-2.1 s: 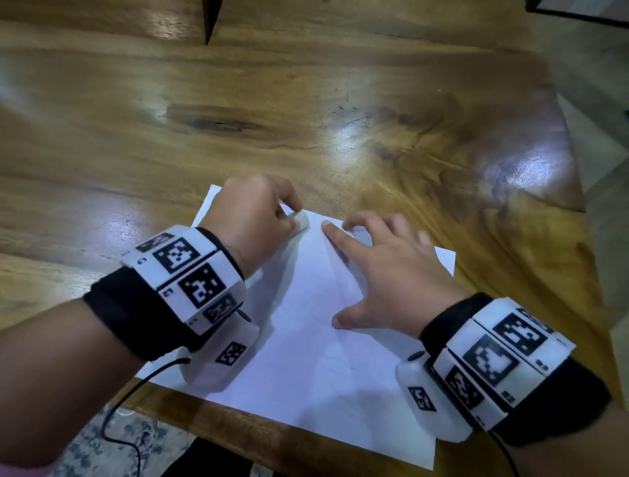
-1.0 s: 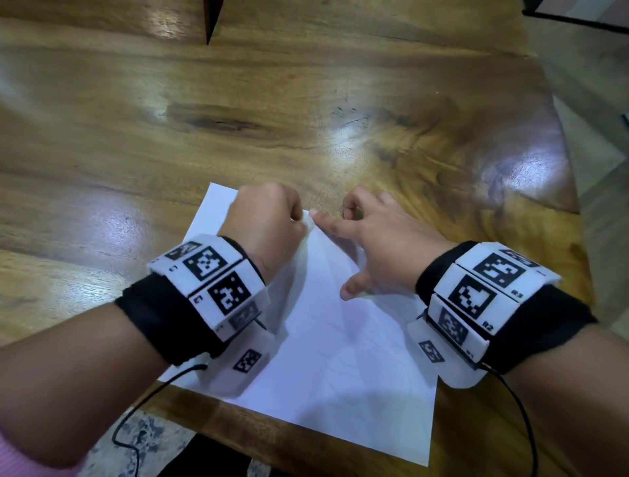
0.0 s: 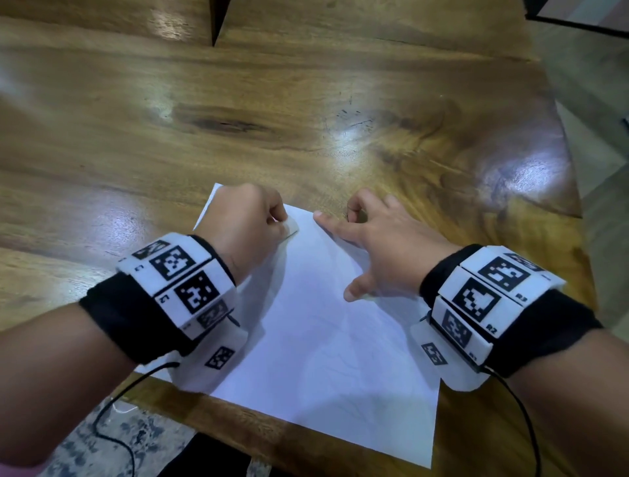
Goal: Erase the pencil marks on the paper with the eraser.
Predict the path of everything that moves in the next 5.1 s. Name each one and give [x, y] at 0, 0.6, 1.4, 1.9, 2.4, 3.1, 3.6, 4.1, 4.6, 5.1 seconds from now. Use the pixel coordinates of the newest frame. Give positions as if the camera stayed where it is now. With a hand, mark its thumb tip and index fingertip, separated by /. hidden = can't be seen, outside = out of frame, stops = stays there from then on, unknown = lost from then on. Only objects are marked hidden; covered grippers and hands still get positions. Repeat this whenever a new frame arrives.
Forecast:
small white eraser: [289, 227] [303, 255] [294, 215] [334, 266] [316, 222] [323, 227] [303, 231] [327, 270] [319, 327] [320, 342]
left hand: [290, 218]/[285, 219] [310, 243]/[299, 246] [294, 208]/[290, 205] [332, 250]/[329, 254] [318, 216]/[314, 213] [324, 219]/[320, 219] [303, 226]/[298, 223] [332, 260]/[324, 261] [319, 319]/[311, 327] [329, 340]/[315, 343]
right hand: [338, 295]/[308, 210] [337, 296]/[309, 210] [339, 297]/[311, 211] [339, 295]/[308, 213] [342, 297]/[330, 227] stops

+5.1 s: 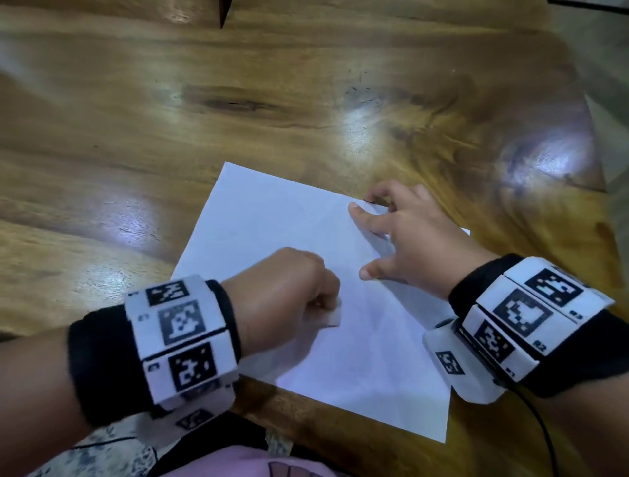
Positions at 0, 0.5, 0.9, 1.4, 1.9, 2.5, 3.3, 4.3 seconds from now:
small white eraser: [331, 315] [294, 239] [319, 282] [290, 269] [259, 240] [297, 226] [333, 236] [318, 230]
white sheet of paper: [320, 294] [320, 294] [320, 311] [321, 312] [299, 293] [278, 279] [274, 276] [274, 276]
left hand: [340, 313]/[327, 315] [291, 232]/[290, 227] [330, 279]/[320, 274] [294, 266]/[313, 242] [277, 235]/[294, 223] [299, 224]/[301, 217] [331, 227]/[338, 224] [321, 226]/[319, 221]
right hand: [353, 271]/[341, 201] [373, 285]/[348, 215] [369, 287]/[336, 225] [384, 284]/[417, 210] [380, 241]/[399, 246] [364, 254]/[359, 197] [358, 266]/[351, 203] [361, 265]/[351, 200]

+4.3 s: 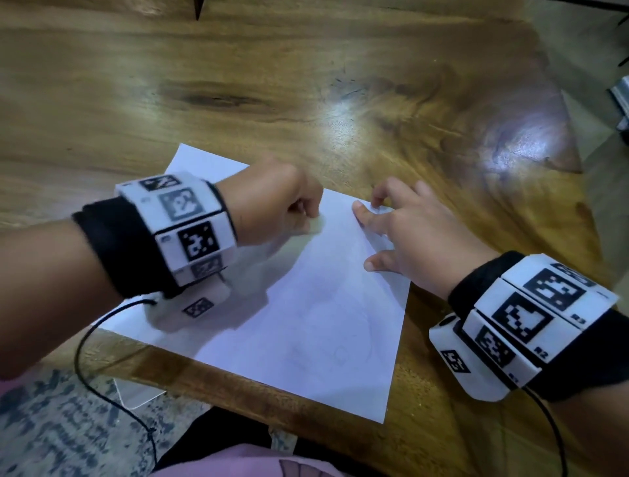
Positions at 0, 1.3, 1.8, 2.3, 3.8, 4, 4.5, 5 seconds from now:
small white eraser: [313, 224] [318, 233] [304, 277] [281, 302] [313, 283] [313, 223] [332, 260] [331, 245]
left hand: [316, 220]/[313, 216] [323, 227]/[319, 227] [314, 273]/[302, 273] [285, 296]/[280, 290] [321, 274]/[313, 269] [316, 215]/[309, 213] [332, 246]/[327, 248] [340, 237]/[325, 243]
right hand: [358, 257]/[344, 193] [359, 258]/[345, 194] [359, 259]/[347, 194] [359, 259]/[346, 197] [346, 298]/[350, 199] stops

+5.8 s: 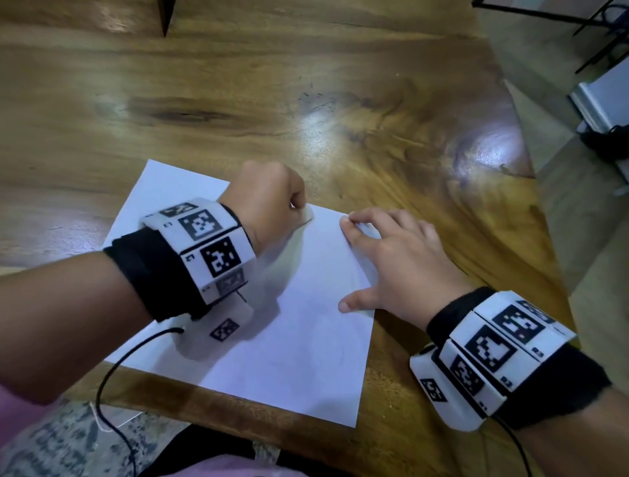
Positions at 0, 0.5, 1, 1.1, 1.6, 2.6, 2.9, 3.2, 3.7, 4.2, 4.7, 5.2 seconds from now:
small white eraser: [305, 214] [328, 252] [327, 260] [327, 260] [329, 239] [331, 229] [327, 221] [317, 222] [317, 235] [323, 225] [326, 264] [348, 229]
left hand: [308, 205]/[304, 206] [331, 239]/[328, 240] [332, 249]/[330, 247] [332, 252]/[329, 249] [329, 232]/[329, 227] [332, 218]/[332, 215] [330, 212]/[330, 209] [318, 221]/[323, 213] [322, 230]/[318, 228] [327, 217]/[324, 209] [330, 259]/[334, 253] [353, 223]/[355, 214]
right hand: [328, 304]/[335, 210] [329, 304]/[335, 210] [333, 304]/[338, 209] [342, 304]/[351, 212] [335, 305]/[356, 215] [339, 313]/[338, 214] [338, 311]/[339, 213] [338, 310]/[338, 212] [337, 310]/[338, 211] [345, 307]/[354, 216] stops

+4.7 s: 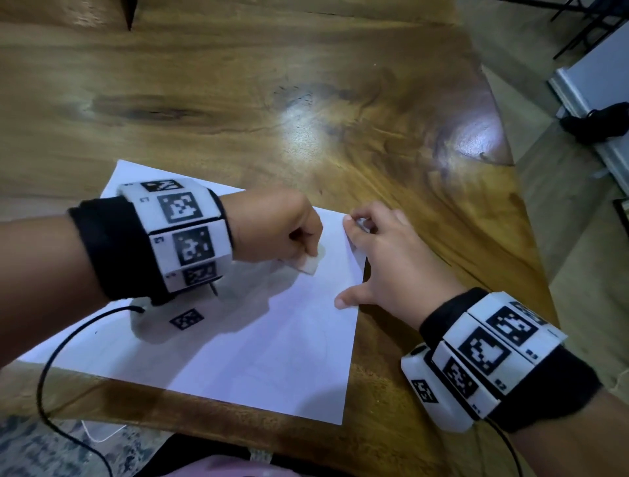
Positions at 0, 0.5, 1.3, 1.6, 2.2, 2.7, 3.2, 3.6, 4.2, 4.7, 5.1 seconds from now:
small white eraser: [309, 263] [330, 225] [308, 282] [332, 224] [328, 260] [330, 297] [321, 306] [327, 321] [342, 269] [338, 302] [329, 289]
left hand: [313, 257]/[317, 250] [335, 219]/[336, 210] [315, 275]/[312, 275] [335, 218]/[338, 208] [328, 255]/[330, 248] [330, 283]/[333, 283] [320, 292]/[325, 292] [328, 310]/[325, 310] [344, 253]/[348, 251] [346, 287]/[343, 287] [333, 277]/[330, 274]
right hand: [325, 303]/[336, 214] [325, 304]/[334, 212] [332, 303]/[343, 213] [331, 304]/[347, 212] [331, 316]/[347, 215] [332, 321]/[348, 218] [331, 322]/[347, 218] [333, 332]/[349, 221] [331, 337]/[342, 243] [334, 335]/[348, 234] [332, 335]/[352, 227]

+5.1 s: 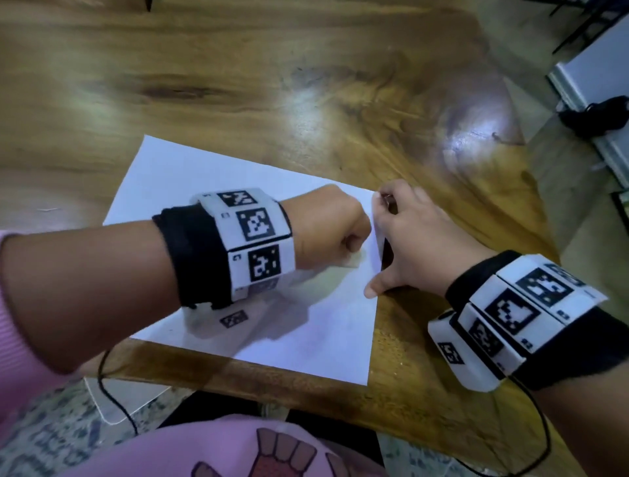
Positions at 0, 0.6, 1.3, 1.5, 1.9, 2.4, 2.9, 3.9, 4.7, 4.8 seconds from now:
small white eraser: [352, 259] [333, 268] [330, 289] [337, 244] [323, 296] [329, 222] [329, 245] [300, 290] [281, 298] [290, 275]
left hand: [356, 246]/[352, 245] [338, 256]/[340, 255] [332, 278]/[326, 279] [338, 238]/[342, 236] [324, 284]/[317, 288] [331, 212]/[338, 203] [326, 233]/[331, 233] [297, 280]/[299, 283] [283, 289]/[279, 288] [290, 266]/[293, 263]
right hand: [355, 302]/[371, 202] [354, 300]/[368, 193] [355, 300]/[370, 198] [353, 299]/[369, 195] [353, 298]/[368, 197] [342, 307]/[343, 199] [342, 306]/[345, 200] [343, 305]/[345, 199] [326, 306]/[319, 200] [325, 306]/[319, 199]

